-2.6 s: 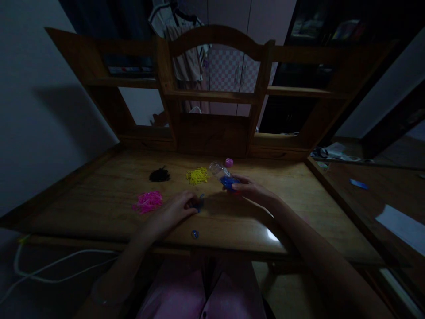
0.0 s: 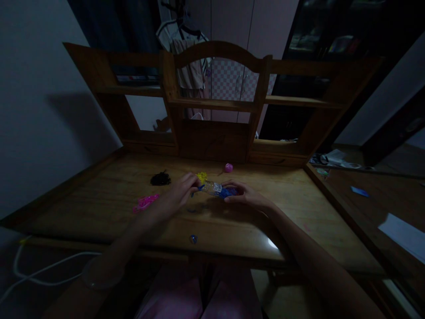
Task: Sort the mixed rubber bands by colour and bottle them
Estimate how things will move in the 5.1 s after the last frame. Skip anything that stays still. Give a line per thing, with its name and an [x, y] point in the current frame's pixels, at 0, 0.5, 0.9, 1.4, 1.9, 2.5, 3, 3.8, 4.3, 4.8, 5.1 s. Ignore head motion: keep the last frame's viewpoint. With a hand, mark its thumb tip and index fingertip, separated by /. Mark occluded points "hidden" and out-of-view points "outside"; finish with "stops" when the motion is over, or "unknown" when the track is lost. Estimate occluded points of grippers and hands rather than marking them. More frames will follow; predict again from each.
small clear bottle: [220, 190] [220, 190] [220, 188] [223, 185] [229, 173] [229, 175] [227, 176] [223, 189] [224, 182] [226, 182] [224, 185]
bunch of blue rubber bands: [198, 190] [206, 185] [209, 185] hidden hidden hidden hidden hidden hidden hidden hidden
loose blue rubber band: [193, 210] [193, 210] [193, 210] [193, 210] [193, 215] [193, 221] hidden hidden hidden hidden hidden
left hand: [198, 187]/[200, 190] [208, 185]/[205, 182] [206, 183]/[214, 166] [212, 170]/[229, 152] [203, 205]/[203, 208] [191, 220]/[194, 219] [195, 229]/[195, 234] [211, 186]/[211, 182] [196, 191]/[199, 174] [203, 184]/[205, 177] [202, 183]/[204, 179]
right hand: [227, 202]/[221, 188] [227, 201]/[220, 188] [228, 199]/[221, 187] [231, 199]/[223, 185] [236, 187]/[230, 176] [236, 188]/[230, 176] [233, 189]/[229, 178] [229, 201]/[222, 187] [231, 189]/[227, 179] stops

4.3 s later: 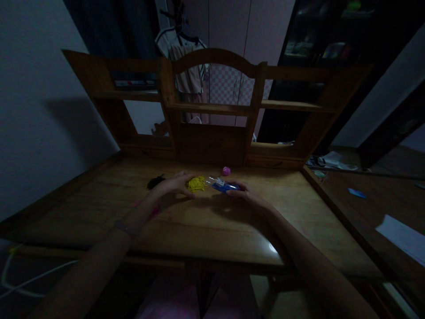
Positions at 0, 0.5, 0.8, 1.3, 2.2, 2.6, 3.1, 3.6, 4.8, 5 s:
small clear bottle: [221, 185] [223, 185] [221, 188] [212, 185] [216, 179] [218, 175] [219, 179] [220, 177] stops
bunch of yellow rubber bands: [197, 183] [202, 183] [201, 182] [192, 179] [195, 172] [200, 166] [204, 168] [207, 168] stops
left hand: [194, 195]/[197, 178] [201, 187]/[203, 180] [200, 187]/[201, 182] [197, 188]/[201, 181] [201, 174]/[199, 169] [201, 168]/[204, 167] [207, 170]/[205, 170] [207, 168]/[206, 165] [205, 169]/[209, 169] [206, 169]/[209, 168]
right hand: [229, 192]/[224, 183] [229, 192]/[226, 184] [228, 195]/[227, 185] [216, 191]/[215, 181] [220, 185]/[220, 178] [223, 182]/[223, 175] [219, 190]/[219, 177] [221, 188]/[221, 176] stops

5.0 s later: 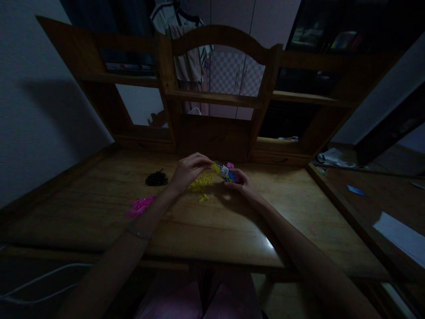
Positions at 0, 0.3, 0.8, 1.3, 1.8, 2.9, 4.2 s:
small clear bottle: [226, 173] [225, 174] [227, 171] [233, 164] [232, 164] [229, 165] [221, 180]
bunch of yellow rubber bands: [216, 167] [215, 169] [201, 182] [201, 182] [203, 186] [207, 185] [205, 177]
left hand: [211, 166]/[213, 165] [211, 167]/[211, 165] [210, 162]/[210, 162] [227, 217]/[224, 215] [202, 197]/[202, 187] [204, 192]/[208, 188] [206, 178]/[205, 174]
right hand: [227, 184]/[227, 172] [225, 186]/[225, 173] [228, 182]/[229, 170] [236, 175]/[236, 166] [235, 175]/[235, 167] [233, 177]/[232, 167] [225, 190]/[222, 176]

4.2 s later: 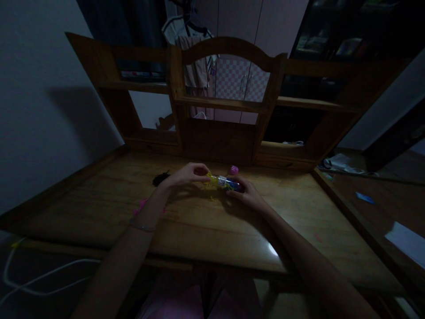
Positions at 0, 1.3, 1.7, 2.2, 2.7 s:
bunch of yellow rubber bands: [211, 179] [217, 176] stops
left hand: [211, 180]/[210, 177] [217, 173]/[213, 171] [214, 168]/[216, 168] [215, 172]/[214, 170] [218, 174]/[215, 167]

